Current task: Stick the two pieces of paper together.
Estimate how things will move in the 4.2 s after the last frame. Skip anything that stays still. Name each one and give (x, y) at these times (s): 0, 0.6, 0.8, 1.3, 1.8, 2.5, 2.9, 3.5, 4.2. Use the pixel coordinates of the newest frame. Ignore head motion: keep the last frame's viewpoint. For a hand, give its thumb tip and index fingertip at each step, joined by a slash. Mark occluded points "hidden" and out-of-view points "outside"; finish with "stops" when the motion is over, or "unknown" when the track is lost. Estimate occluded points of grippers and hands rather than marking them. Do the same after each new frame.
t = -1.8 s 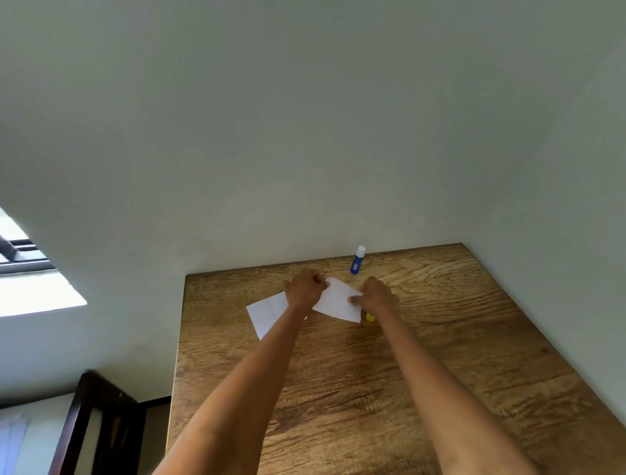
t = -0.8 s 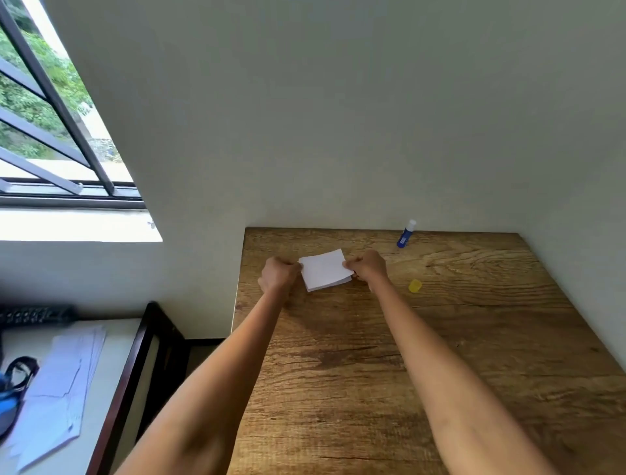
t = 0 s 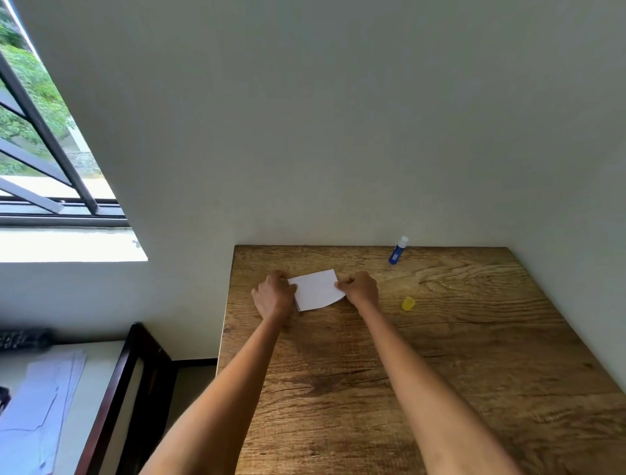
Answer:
white paper piece: (317, 290) (312, 287) (311, 282) (310, 279) (304, 280) (304, 282) stops
left hand: (292, 282)/(283, 276) (285, 281)/(282, 276) (283, 276)/(280, 270) (284, 274)/(280, 264) (279, 273)/(274, 263) (278, 276)/(281, 278) (277, 276)/(279, 274) (290, 286)/(282, 271) (289, 275)/(287, 269)
right hand: (336, 282)/(340, 289) (332, 276)/(336, 286) (332, 272)/(337, 284) (331, 271)/(332, 274) (326, 275)/(331, 282) (323, 278)/(327, 284) (323, 279)/(328, 282) (324, 279)/(329, 280) (317, 277)/(326, 267)

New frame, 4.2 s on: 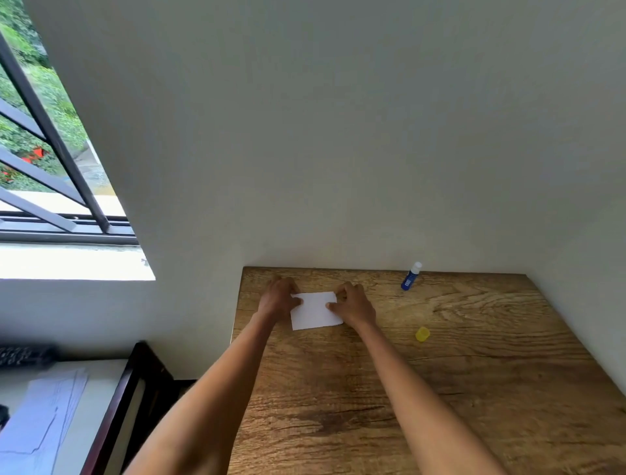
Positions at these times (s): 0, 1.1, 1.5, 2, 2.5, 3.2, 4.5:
white paper piece: (315, 310) (324, 311) (325, 311) (326, 307) (328, 302) (320, 305) (347, 274)
left hand: (298, 299)/(295, 293) (309, 295)/(305, 297) (311, 296)/(304, 299) (307, 289)/(303, 292) (305, 289)/(302, 293) (331, 276)/(328, 287) (340, 237)/(339, 242)
right hand: (327, 302)/(336, 292) (333, 291)/(338, 298) (337, 290)/(345, 299) (340, 286)/(338, 293) (341, 282)/(341, 288) (327, 287)/(331, 296) (365, 278)/(364, 282)

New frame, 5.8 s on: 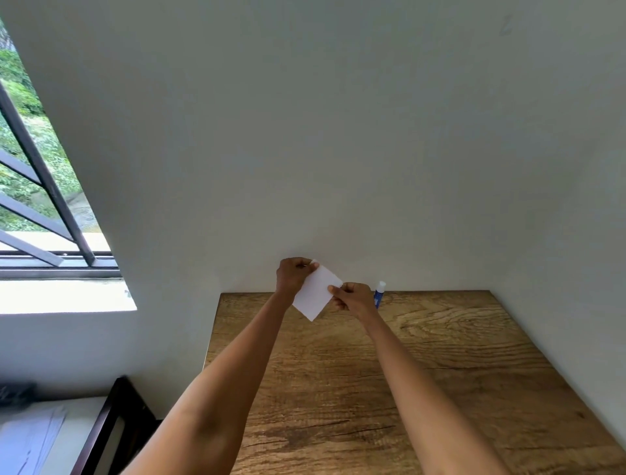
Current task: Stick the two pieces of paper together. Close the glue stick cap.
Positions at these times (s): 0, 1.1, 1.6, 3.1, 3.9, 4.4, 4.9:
white paper piece: (317, 291) (316, 289) (316, 291) (326, 303) (321, 311) stops
left hand: (316, 264)/(315, 267) (315, 267)/(311, 268) (307, 266)/(310, 271) (311, 296)/(310, 299) (300, 304)/(300, 299) (358, 302)/(356, 287) (377, 296)/(379, 292)
right hand: (328, 288)/(332, 296) (336, 272)/(335, 275) (332, 268)/(327, 279) (346, 303)/(345, 306) (334, 314)/(342, 324) (377, 297)/(378, 298) (384, 299)/(381, 297)

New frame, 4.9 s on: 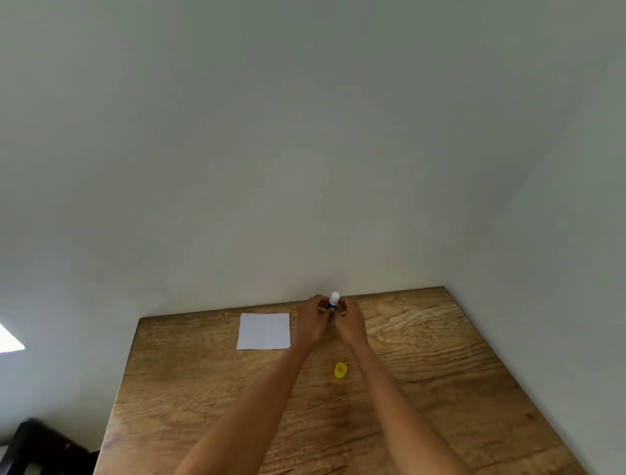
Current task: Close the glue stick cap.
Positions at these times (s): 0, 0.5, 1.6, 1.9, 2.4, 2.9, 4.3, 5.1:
blue glue stick: (333, 305) (299, 264) (243, 227) (252, 223) (261, 197) (259, 204) (256, 200) (273, 180)
left hand: (328, 308)/(330, 303) (295, 267)/(299, 251) (243, 234)/(251, 214) (250, 227)/(259, 205) (260, 206)/(269, 183) (255, 210)/(267, 192) (258, 200)/(267, 178) (271, 183)/(280, 160)
right hand: (336, 311)/(333, 307) (310, 283)/(308, 268) (237, 252)/(241, 249) (236, 245)/(251, 252) (249, 220)/(263, 243) (247, 232)/(246, 226) (244, 221)/(258, 221) (264, 201)/(278, 211)

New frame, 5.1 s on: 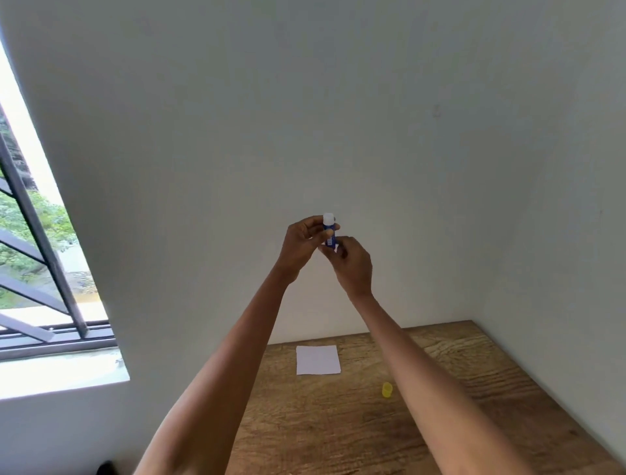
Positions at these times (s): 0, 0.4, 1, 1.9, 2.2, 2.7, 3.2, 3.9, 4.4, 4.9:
blue glue stick: (330, 230) (335, 228) (339, 234) (341, 245) (343, 247) (347, 269) (350, 290) (365, 355) (364, 378) (362, 334)
yellow glue stick cap: (387, 390) (387, 390) (387, 390) (387, 390) (387, 390) (387, 390) (387, 390) (387, 390) (386, 382) (370, 309)
left hand: (329, 232)/(334, 217) (335, 229)/(337, 213) (341, 236)/(344, 220) (343, 248)/(346, 233) (344, 249)/(346, 232) (349, 271)/(351, 255) (352, 291)/(354, 276) (367, 355)/(365, 344) (368, 372)/(363, 364) (367, 329)/(366, 323)
right hand: (323, 245)/(332, 251) (330, 244)/(329, 246) (333, 248)/(340, 250) (334, 259)/(338, 262) (338, 262)/(335, 261) (339, 284)/(342, 282) (339, 301)/(347, 300) (396, 376)/(391, 358) (381, 384)/(384, 377) (371, 303)/(374, 305)

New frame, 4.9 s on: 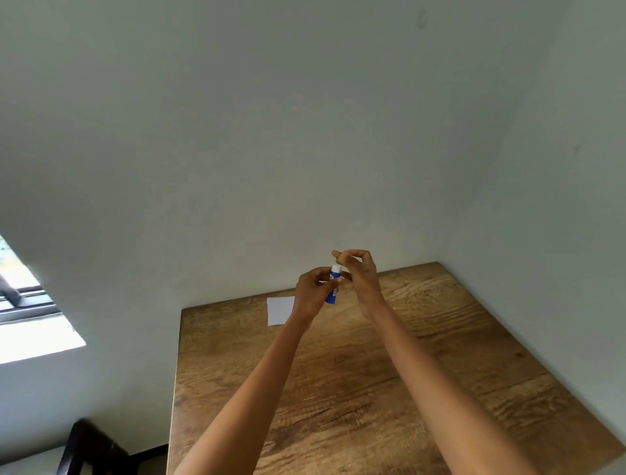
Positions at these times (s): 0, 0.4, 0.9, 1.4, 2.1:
blue glue stick: (334, 284) (326, 269) (318, 266) (329, 275) (339, 291)
yellow glue stick cap: (341, 259) (329, 249) (317, 247) (329, 258) (341, 279)
left hand: (339, 279)/(337, 273) (331, 263)/(327, 256) (321, 257)/(321, 253) (333, 271)/(332, 263) (323, 314)/(303, 299)
right hand: (343, 252)/(345, 255) (338, 246)/(332, 246) (309, 286)/(318, 240) (325, 278)/(324, 260) (336, 294)/(338, 289)

